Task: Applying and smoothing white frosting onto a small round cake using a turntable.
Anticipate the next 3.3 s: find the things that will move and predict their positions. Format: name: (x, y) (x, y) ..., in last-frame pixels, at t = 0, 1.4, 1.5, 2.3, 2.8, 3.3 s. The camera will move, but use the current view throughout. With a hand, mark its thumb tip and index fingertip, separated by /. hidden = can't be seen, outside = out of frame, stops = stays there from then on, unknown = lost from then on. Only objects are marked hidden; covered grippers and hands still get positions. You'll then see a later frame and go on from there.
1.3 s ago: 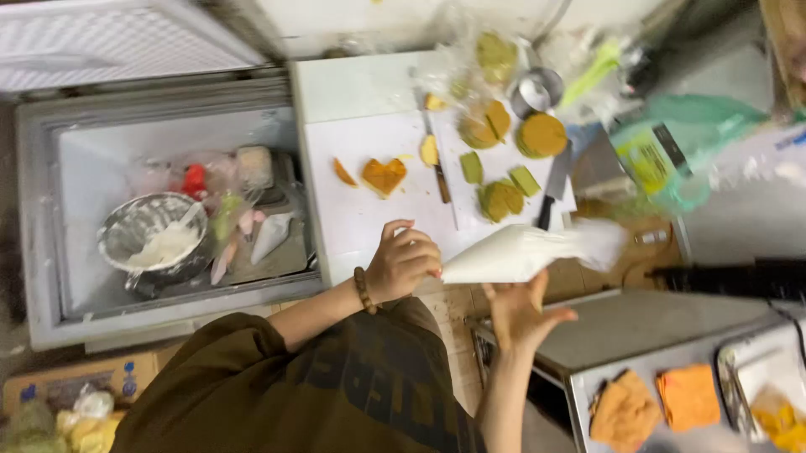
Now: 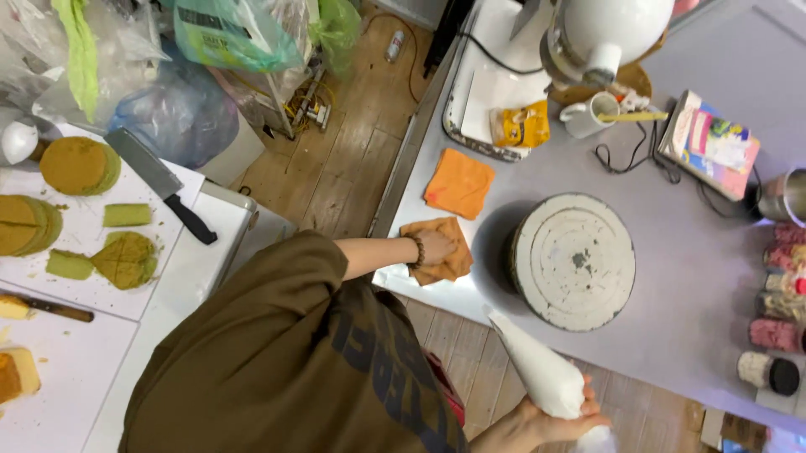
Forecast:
white frosting piping bag: (544, 371) (660, 321) (634, 307) (692, 318) (710, 288) (681, 275)
white square cake board: (500, 98) (451, 88) (447, 98) (568, 203) (618, 256) (614, 260)
yellow packet: (519, 126) (474, 102) (472, 109) (496, 153) (509, 177) (509, 177)
left hand: (445, 259)/(441, 255) (423, 127)/(414, 98) (426, 140)/(419, 111) (507, 207)/(498, 200) (557, 280)/(569, 241) (554, 282)/(564, 242)
right hand: (612, 433)/(581, 412) (679, 357)/(674, 326) (656, 337)/(648, 315) (721, 374)/(700, 327) (760, 296)/(746, 269) (751, 278)/(717, 279)

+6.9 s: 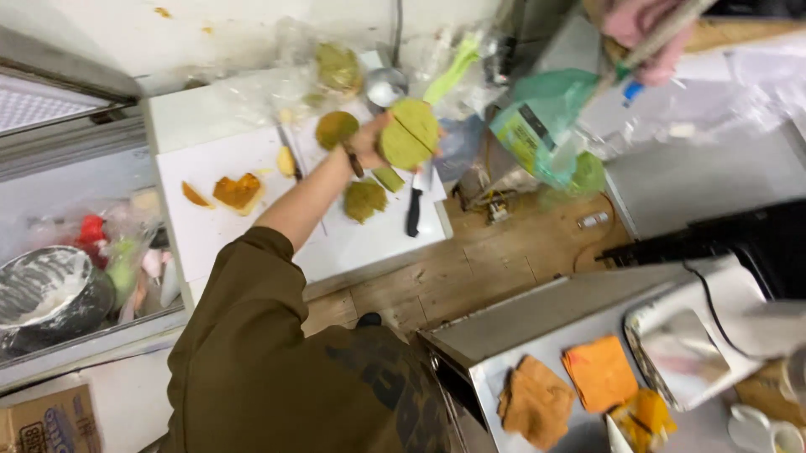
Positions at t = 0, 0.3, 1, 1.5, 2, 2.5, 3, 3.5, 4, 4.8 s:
white square cake board: (618, 438) (618, 438) (618, 438) (618, 438) (618, 438) (618, 438) (618, 438) (618, 438) (618, 438) outside
round sponge layer split in half: (409, 133) (580, 328) outside outside outside outside outside outside outside outside
left hand: (388, 112)/(430, 104) (584, 296)/(620, 329) outside outside outside outside outside outside outside outside

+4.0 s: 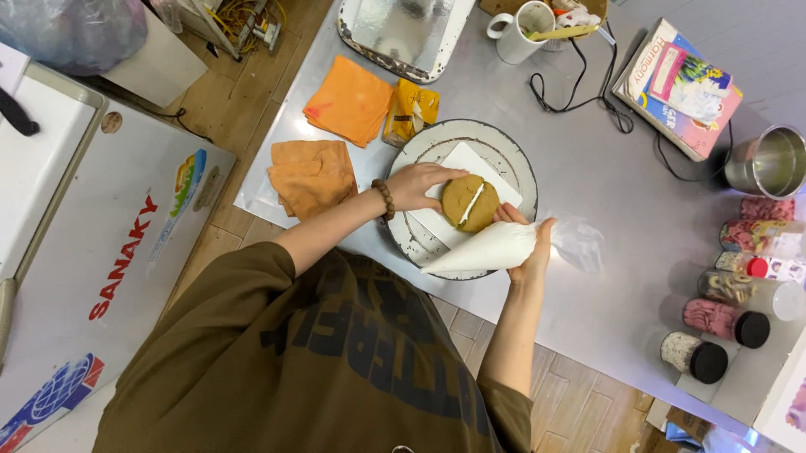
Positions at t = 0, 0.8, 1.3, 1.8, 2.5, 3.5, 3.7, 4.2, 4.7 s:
white frosting piping bag: (494, 249) (520, 259) (623, 279) (553, 217) (518, 226) (628, 231) (640, 261) (552, 221) (551, 229)
left hand: (441, 211)/(468, 173) (441, 216)/(471, 167) (442, 219)/(466, 170) (416, 221)/(426, 180) (409, 218)/(418, 184) stops
right hand: (558, 218)/(505, 206) (589, 247)/(539, 221) (696, 319)/(715, 280) (616, 206)/(587, 220) (593, 229)/(567, 227) (728, 272)/(693, 244) (716, 303)/(716, 251) (625, 213)/(593, 225) (620, 220)/(600, 225)

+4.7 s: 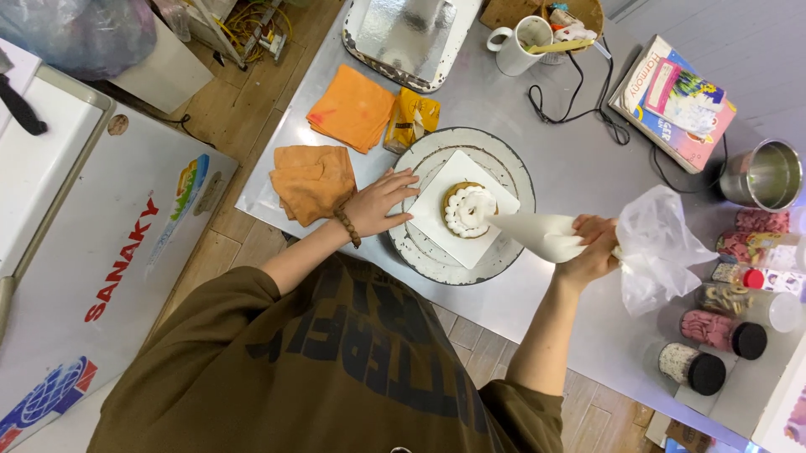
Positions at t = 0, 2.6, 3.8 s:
white frosting piping bag: (549, 235) (613, 399) (591, 376)
chipped white cake turntable: (461, 206) (471, 193) (471, 193)
round green-brown sponge layer: hidden (483, 183) (499, 207)
left hand: (411, 218)/(418, 193) (464, 214)/(516, 177) (475, 266)/(521, 211)
right hand: (617, 226)/(597, 232) (652, 440)/(667, 428) (632, 413)/(647, 401)

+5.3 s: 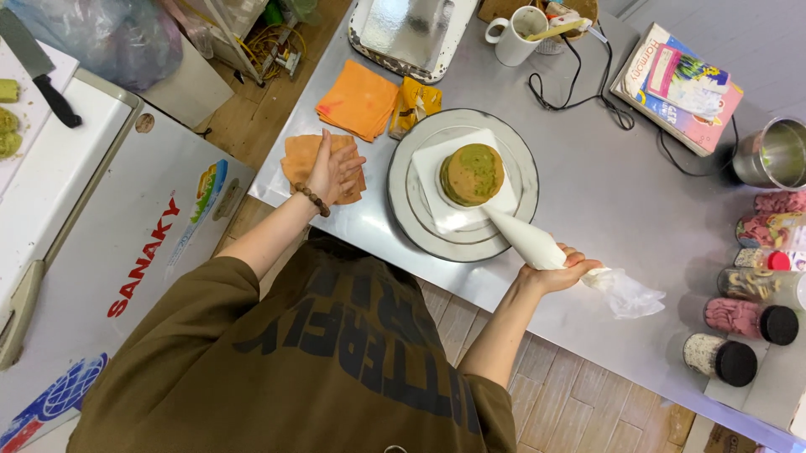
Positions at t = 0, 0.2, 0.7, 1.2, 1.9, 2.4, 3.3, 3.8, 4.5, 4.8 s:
white frosting piping bag: (531, 243) (535, 246) (535, 252) (539, 242) (540, 243) (542, 233) (548, 231) (598, 231) (559, 189) (545, 160)
left hand: (321, 132)/(355, 146) (323, 134)/(356, 148) (363, 163)/(386, 187) (367, 154)/(385, 164) (350, 143)/(372, 151) (339, 145)/(364, 154) (348, 156)/(377, 168) (370, 173)/(390, 185) (389, 197)/(394, 211) (382, 183)/(396, 195)
right hand: (604, 270)/(570, 268) (607, 273)/(573, 270) (613, 278)/(576, 278) (618, 266)/(581, 267) (626, 263)/(587, 269) (631, 249)/(592, 255) (640, 245)/(600, 249) (666, 286)/(644, 244) (632, 176)/(596, 185) (611, 134)/(575, 152)

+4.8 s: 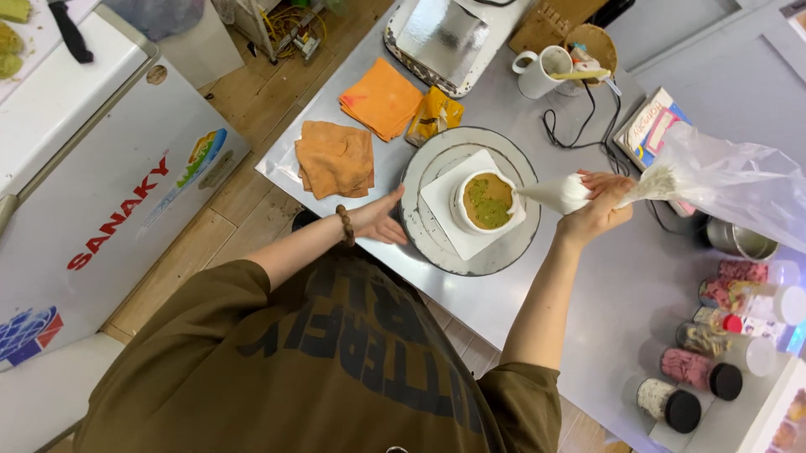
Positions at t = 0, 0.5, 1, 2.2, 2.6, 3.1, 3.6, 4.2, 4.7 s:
white frosting piping bag: (563, 194) (524, 171) (524, 206) (609, 232) (541, 269) (501, 261) (521, 261) (531, 270) (514, 247)
left hand: (398, 185)/(404, 199) (349, 144)/(361, 152) (359, 157)/(374, 166) (391, 188)/(393, 202) (395, 164)/(395, 171) (411, 207)/(411, 243) (367, 130)/(385, 145) (393, 167)/(394, 182) (392, 162)/(395, 178)
right hand: (630, 182)/(592, 191) (589, 152)/(556, 165) (591, 194)/(562, 206) (681, 271)/(659, 251) (587, 284)/(581, 269) (562, 290)/(529, 285) (581, 295)/(549, 290) (592, 304)/(560, 296) (585, 278)/(551, 271)

